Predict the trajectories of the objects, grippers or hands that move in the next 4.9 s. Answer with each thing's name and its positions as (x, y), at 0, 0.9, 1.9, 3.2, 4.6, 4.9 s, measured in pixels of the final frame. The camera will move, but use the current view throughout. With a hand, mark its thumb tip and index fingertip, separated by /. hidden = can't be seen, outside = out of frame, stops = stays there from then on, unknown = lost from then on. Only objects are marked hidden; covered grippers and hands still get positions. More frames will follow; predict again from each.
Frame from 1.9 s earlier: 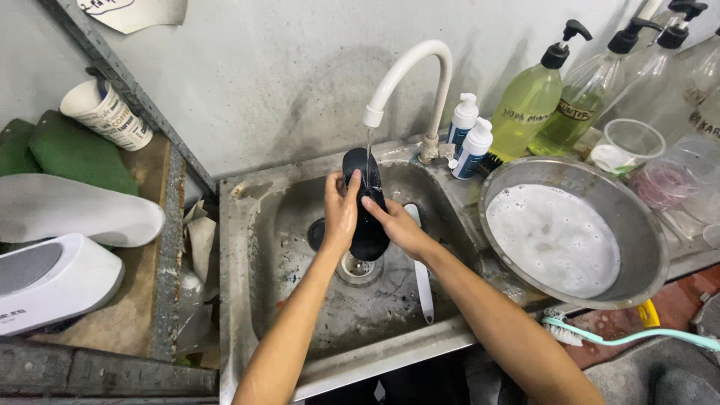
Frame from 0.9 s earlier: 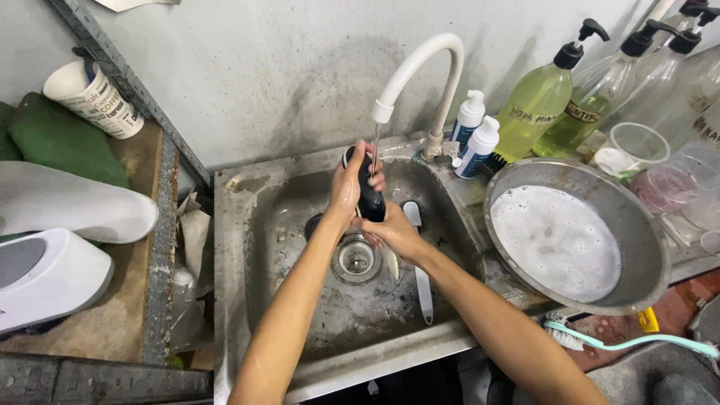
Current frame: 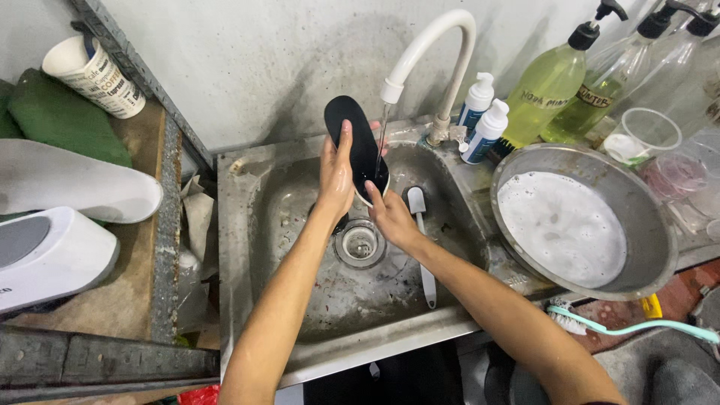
black insole: (358, 146) (303, 175) (430, 198) (314, 156) (535, 200) (717, 275)
gray cloth: hidden outside outside (344, 229) (565, 359) outside
left hand: (349, 127)/(360, 125) (282, 137)/(293, 147) (454, 179)/(464, 155) (306, 186)/(307, 128) (572, 174)/(599, 149) outside
right hand: (368, 192)/(372, 226) (392, 215)/(387, 213) outside (341, 188)/(357, 136) (613, 319)/(588, 325) outside

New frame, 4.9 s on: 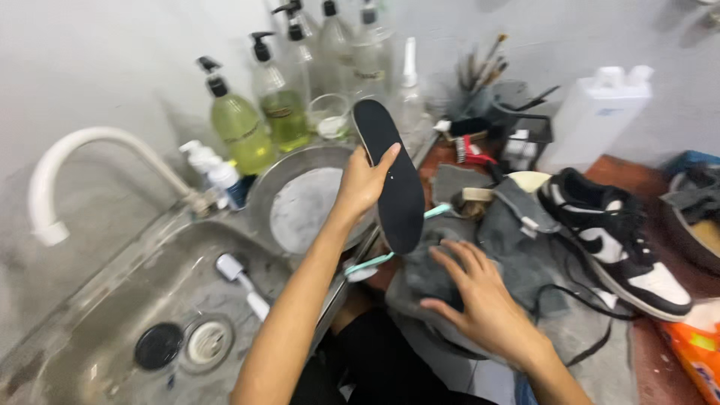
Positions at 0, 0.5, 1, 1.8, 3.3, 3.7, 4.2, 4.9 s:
black insole: (393, 178) (395, 158) (399, 183) stops
black insole: (526, 182) (526, 182) (526, 182) (507, 179) (163, 367) (149, 367) (141, 383) outside
gray cloth: (439, 270) (453, 265) (465, 276) (453, 249) stops
white foam pump bottle with blue label: (225, 180) (225, 180) (225, 180) (225, 180) (212, 172) (194, 168) (107, 356) (161, 268)
left hand: (397, 151)/(391, 151) (451, 181)/(446, 152) (468, 285)/(474, 263) (474, 229)/(474, 193) (133, 385)/(156, 353) (124, 388)/(144, 357) (123, 398)/(141, 370) outside/(112, 392)
right hand: (425, 310)/(432, 256) (549, 275)/(559, 241) (546, 245)/(546, 220) (525, 184)/(531, 166) (211, 188)/(221, 154) (195, 186)/(192, 142) (154, 360)/(82, 357) (177, 280)/(150, 233)

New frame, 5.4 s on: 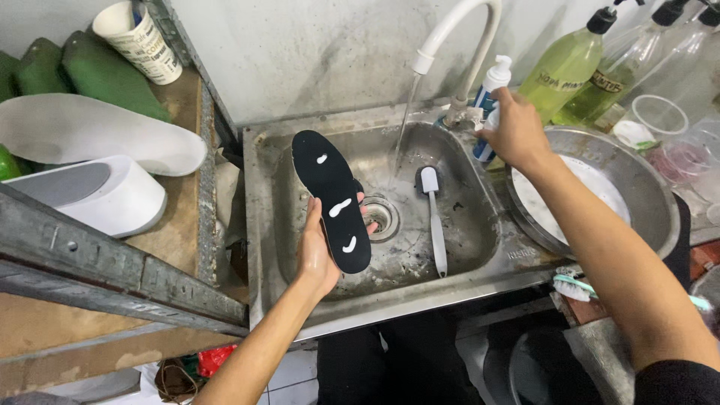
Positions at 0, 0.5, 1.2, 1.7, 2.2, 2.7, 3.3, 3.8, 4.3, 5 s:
black insole: (334, 202) (333, 202) (337, 199) (338, 200) (350, 168) (344, 148) (332, 127) (336, 134) (352, 137) (369, 206)
white long-handled scrub brush: (434, 220) (434, 220) (434, 220) (445, 208) (602, 222) (467, 171) (389, 216) (386, 228) (394, 200) (409, 198)
left hand: (321, 203)/(326, 191) (317, 203)/(322, 191) (320, 202)/(351, 191) (324, 200)/(343, 190) (339, 172)/(350, 158) (333, 153)/(345, 149) (319, 139)/(347, 134) (318, 145)/(345, 140) (334, 144)/(371, 138) (347, 142)/(382, 145)
right hand: (481, 142)/(493, 105) (461, 126)/(466, 123) (456, 114)/(470, 106) (429, 208)/(426, 185) (588, 226)/(571, 210) (457, 190)/(438, 146) (393, 233)/(369, 196) (387, 248)/(364, 223) (388, 213)/(367, 174) (396, 210)/(375, 178)

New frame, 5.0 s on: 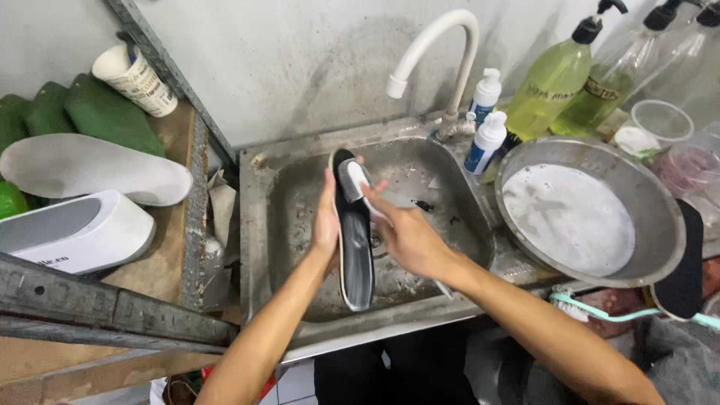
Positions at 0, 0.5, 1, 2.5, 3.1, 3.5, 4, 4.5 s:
black insole: (353, 230) (355, 233) (350, 217) (351, 227) (343, 219) (350, 223) (346, 213) (348, 216)
white long-handled scrub brush: (388, 223) (386, 223) (382, 252) (384, 206) (371, 238) (377, 205) (370, 233) (379, 211)
left hand: (329, 168)/(366, 169) (338, 173)/(366, 176) (318, 168)/(359, 170) (314, 146)/(365, 145) (312, 152)/(330, 131) (326, 164)/(359, 160) (310, 152)/(333, 134) (321, 153)/(360, 164)
right hand: (378, 234)/(357, 203) (376, 225)/(354, 188) (371, 258)/(350, 224) (374, 217)/(355, 178) (364, 246)/(344, 207) (362, 238)/(348, 214) (361, 234)/(343, 195) (361, 236)/(346, 199)

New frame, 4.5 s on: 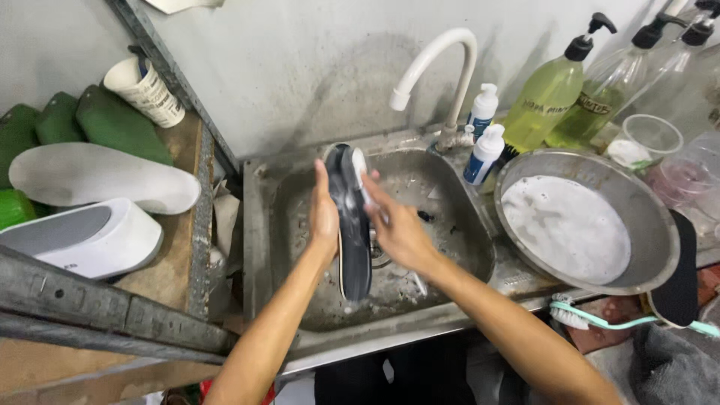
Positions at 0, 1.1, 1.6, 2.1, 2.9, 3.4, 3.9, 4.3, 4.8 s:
black insole: (351, 222) (352, 175) (311, 152) (365, 164) (398, 175) (387, 184) (380, 184) (382, 184) (387, 210)
white long-handled scrub brush: (382, 216) (386, 198) (382, 253) (405, 205) (497, 211) (601, 236) stops
left hand: (325, 160)/(362, 172) (343, 184)/(365, 194) (298, 164)/(311, 156) (355, 173)/(358, 173) (384, 179)/(379, 172) (373, 189)/(379, 181) (369, 187)/(373, 180) (381, 193)/(379, 180) (399, 216)/(398, 212)
right hand: (364, 241)/(349, 205) (381, 204)/(368, 167) (380, 210)/(365, 175) (397, 208)/(383, 172) (492, 222)/(478, 190) (467, 177)/(467, 166) (435, 168)/(444, 167) (401, 153)/(394, 161) (390, 163)/(387, 168)

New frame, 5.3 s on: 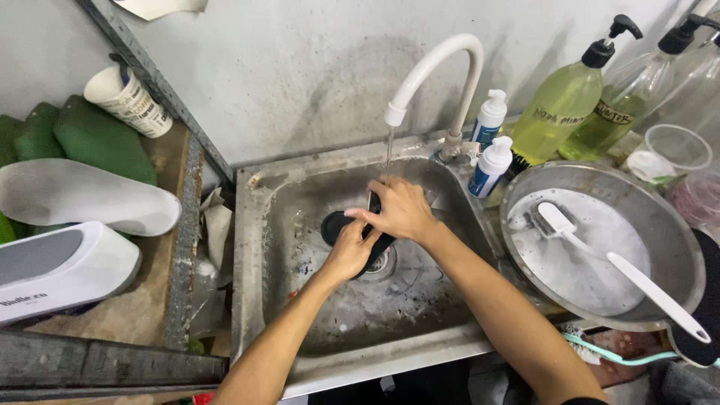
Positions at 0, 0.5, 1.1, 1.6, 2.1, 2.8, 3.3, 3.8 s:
black insole: (375, 234) (372, 223) (377, 210) (414, 191) (402, 190) (395, 191) (408, 189) (399, 210)
left hand: (380, 234)/(383, 223) (379, 226)/(374, 211) (372, 213)/(360, 209) (398, 180)/(402, 201) (384, 179)/(394, 195) (355, 180)/(367, 194) (397, 158)/(403, 157) (360, 146)/(380, 170)
right hand: (350, 218)/(372, 203) (355, 199)/(377, 204) (385, 171)/(390, 184) (429, 146)/(417, 173) (389, 175)/(406, 173) (433, 162)/(419, 192) (424, 166)/(413, 184) (392, 170)/(384, 190)

